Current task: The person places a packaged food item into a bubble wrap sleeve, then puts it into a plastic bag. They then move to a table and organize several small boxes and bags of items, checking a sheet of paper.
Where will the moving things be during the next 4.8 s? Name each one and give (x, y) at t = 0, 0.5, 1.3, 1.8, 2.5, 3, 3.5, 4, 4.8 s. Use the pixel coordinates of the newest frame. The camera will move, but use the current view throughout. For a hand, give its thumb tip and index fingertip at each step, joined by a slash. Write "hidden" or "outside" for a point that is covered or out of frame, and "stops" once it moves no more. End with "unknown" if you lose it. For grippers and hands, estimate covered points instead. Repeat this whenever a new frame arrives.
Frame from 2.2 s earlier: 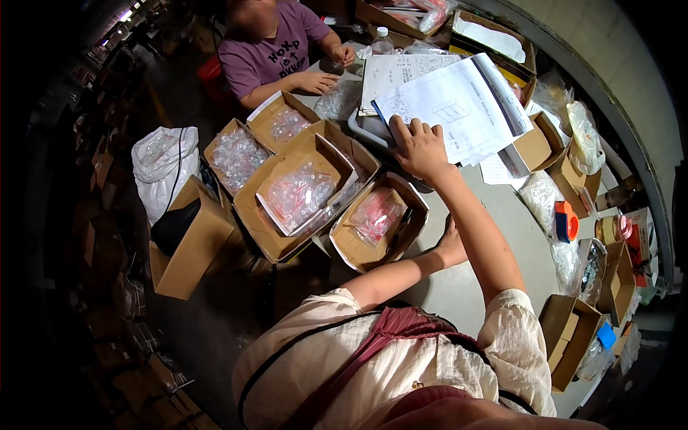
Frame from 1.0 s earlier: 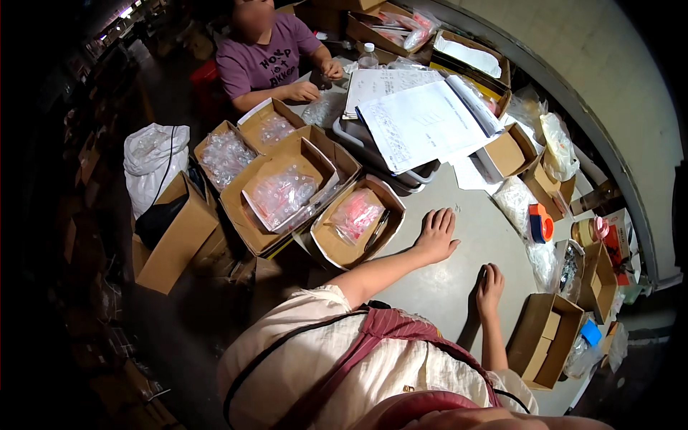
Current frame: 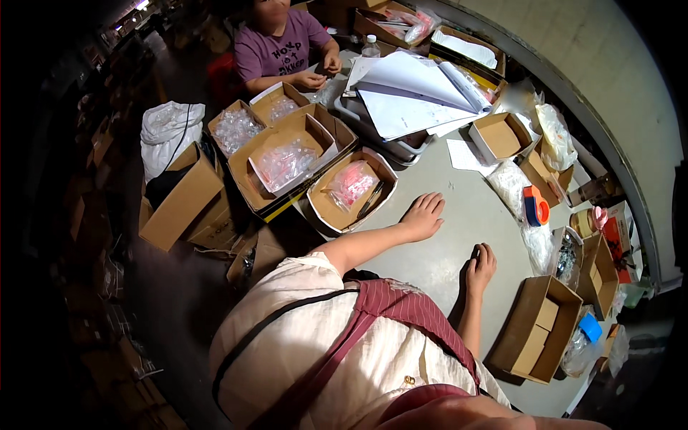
left hand: (441, 221)/(442, 201) (420, 246)/(429, 227) (358, 269)/(376, 249) stops

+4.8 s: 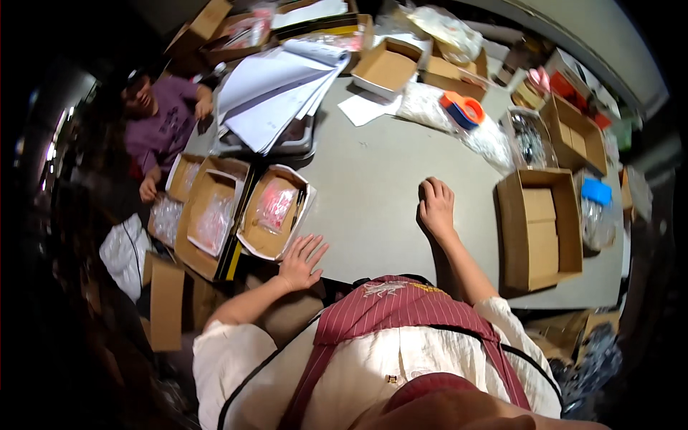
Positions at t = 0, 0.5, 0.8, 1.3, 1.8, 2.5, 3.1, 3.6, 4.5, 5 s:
clipboard with paper sheets: (277, 94) (277, 94) (277, 94) (277, 94) (293, 95) (280, 98) (285, 98) (284, 99) (282, 96) (274, 92)
left hand: (321, 271)/(326, 245) (318, 270)/(324, 245) (320, 269)/(325, 245) (333, 251)/(340, 238) (253, 101)/(241, 87) (278, 162)/(273, 137) (265, 155)/(268, 140) (264, 153)/(267, 136) (263, 143)/(265, 129) (260, 136)/(265, 123)
right hand: (426, 201)/(425, 184) (426, 200)/(424, 184) (427, 199)/(425, 184) (431, 198)/(427, 183) (437, 198)/(434, 185) (442, 199)/(441, 181) (442, 199)/(442, 181) (425, 155)/(425, 152) (307, 111)/(309, 100) (355, 109)/(353, 106)

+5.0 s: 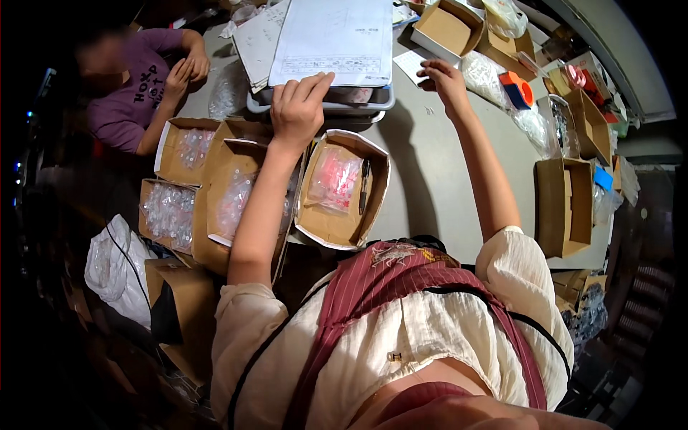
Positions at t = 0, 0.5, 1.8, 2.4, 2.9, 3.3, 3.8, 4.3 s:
left hand: (316, 91)/(330, 76) (321, 96)/(336, 78) (318, 97)/(337, 78) (317, 97)/(336, 78) (320, 99)/(336, 78) (320, 97)/(337, 78) (319, 97)/(337, 77) (320, 98)/(347, 77)
right hand: (425, 70)/(419, 66) (454, 136)/(452, 124) (449, 140)/(445, 128) (448, 139)/(445, 128) unknown

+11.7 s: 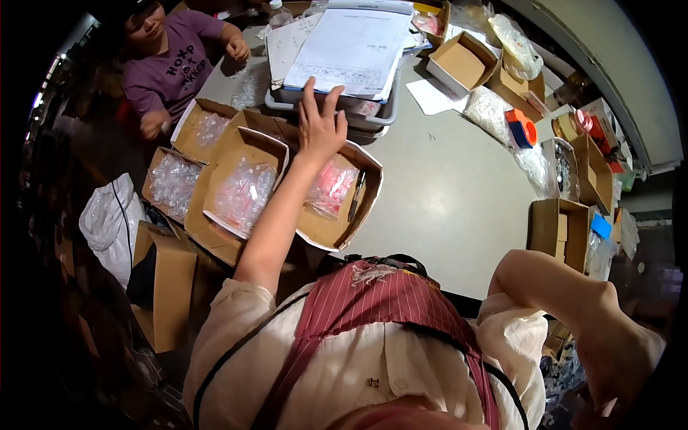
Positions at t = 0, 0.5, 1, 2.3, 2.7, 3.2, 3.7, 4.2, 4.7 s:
small cardboard box with pink bags and pen: (338, 196) (338, 196) (338, 196) (342, 197) (365, 211) (360, 185) (340, 190) (326, 180) (326, 180)
white-edged cardboard box of clear bags: (246, 184) (246, 184) (246, 184) (246, 184) (246, 184) (248, 180) (252, 182) (249, 175) (242, 158)
left hand: (339, 112)/(342, 87) (340, 112)/(338, 88) (324, 111)/(320, 82) (342, 208)/(346, 178) (372, 225)/(377, 194) (270, 181)/(258, 165) (234, 213)/(209, 204) (238, 214)/(216, 213) (213, 213)/(188, 200)

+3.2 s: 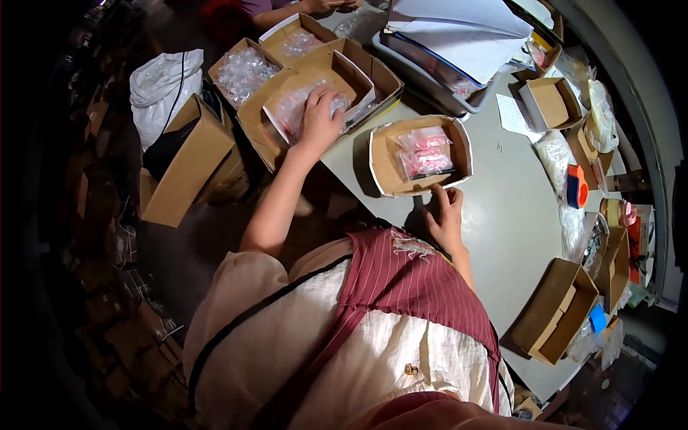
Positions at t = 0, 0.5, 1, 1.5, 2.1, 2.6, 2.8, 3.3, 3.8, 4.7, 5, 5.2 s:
small cardboard box with pink bags and pen: (420, 155) (400, 150) (392, 135) stops
white-edged cardboard box of clear bags: (321, 99) (322, 104) (321, 99) (329, 74) (389, 106) (456, 160) (500, 192) (496, 207) (496, 204) (503, 212) (498, 209) (493, 209)
left hand: (341, 110)/(337, 91) (291, 124)/(271, 105) (292, 128)/(271, 119) (275, 109)/(258, 87) (325, 112)/(319, 83) (391, 155)/(391, 135) (410, 189)/(418, 172) (416, 186)/(431, 174) (412, 200)/(424, 198) (458, 209)/(464, 202) (439, 197)/(449, 191) (440, 199)/(452, 191)
right hand: (428, 211)/(436, 183) (420, 189)/(426, 170) (429, 182)/(446, 158) (448, 177)/(453, 163) (482, 166)/(472, 156) (508, 204)/(497, 196) (528, 239)/(520, 231) (496, 219)/(517, 202) (497, 208)/(496, 206) (504, 221)/(511, 212) (517, 236)/(537, 225) (512, 249)/(527, 245)

